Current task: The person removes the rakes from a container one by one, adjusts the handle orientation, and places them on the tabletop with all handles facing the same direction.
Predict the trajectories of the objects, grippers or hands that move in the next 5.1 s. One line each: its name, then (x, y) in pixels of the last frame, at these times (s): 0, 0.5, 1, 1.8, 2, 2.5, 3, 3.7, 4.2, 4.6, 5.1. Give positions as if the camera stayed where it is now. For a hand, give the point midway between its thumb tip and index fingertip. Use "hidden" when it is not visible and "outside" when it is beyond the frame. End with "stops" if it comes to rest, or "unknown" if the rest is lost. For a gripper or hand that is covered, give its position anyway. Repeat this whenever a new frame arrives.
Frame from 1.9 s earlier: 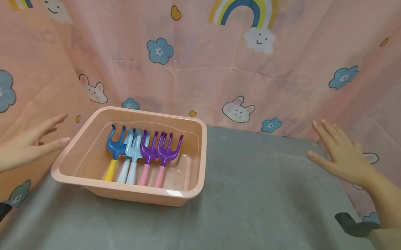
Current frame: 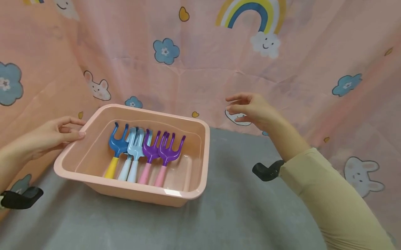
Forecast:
right hand: (232, 105) (212, 106) (190, 105) (162, 117) (158, 120) (154, 128) (159, 140) (164, 163) (166, 169) stops

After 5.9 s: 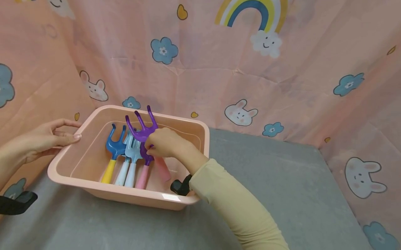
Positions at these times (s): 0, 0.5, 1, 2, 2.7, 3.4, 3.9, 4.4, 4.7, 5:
purple toy rake with pink handle: (151, 146) (149, 137) (146, 136) (156, 121) (170, 109) (191, 107) (203, 110) (214, 113) (219, 117) (222, 122)
right hand: (155, 153) (148, 142) (146, 139) (161, 120) (174, 108) (195, 106) (207, 109) (218, 111) (223, 115) (227, 119)

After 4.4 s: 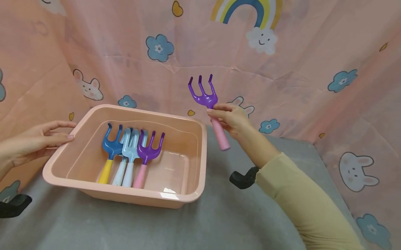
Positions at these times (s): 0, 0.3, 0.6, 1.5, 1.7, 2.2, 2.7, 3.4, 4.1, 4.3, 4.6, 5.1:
purple toy rake with pink handle: (211, 111) (216, 115) (219, 120) (221, 134) (220, 137) (220, 145) (218, 152) (216, 159) stops
right hand: (215, 109) (220, 113) (224, 117) (225, 131) (225, 133) (224, 142) (223, 148) (221, 155) (220, 157) stops

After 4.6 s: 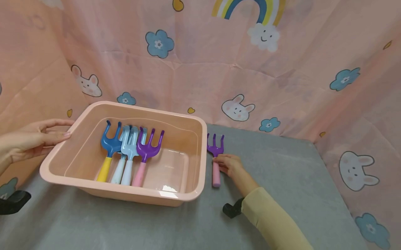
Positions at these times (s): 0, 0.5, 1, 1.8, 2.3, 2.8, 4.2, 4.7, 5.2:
right hand: (221, 157) (222, 157) (225, 154) (228, 138) (228, 125) (222, 115) (196, 104) (187, 104) (176, 105)

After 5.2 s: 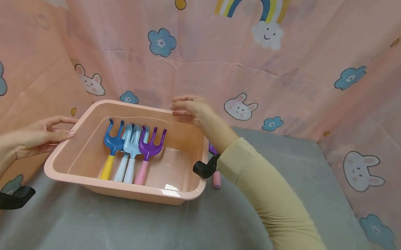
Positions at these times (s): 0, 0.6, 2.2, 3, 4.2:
right hand: (178, 104) (160, 110) (146, 131) (145, 150) (151, 165)

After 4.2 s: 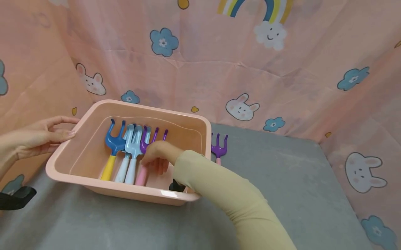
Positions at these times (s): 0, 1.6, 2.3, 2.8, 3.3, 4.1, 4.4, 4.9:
purple toy rake with pink handle: (147, 158) (140, 156) (134, 148) (134, 136) (133, 129) (147, 112) (159, 107) (185, 104)
right hand: (153, 165) (148, 160) (141, 152) (138, 139) (135, 130) (149, 113) (161, 108) (185, 105)

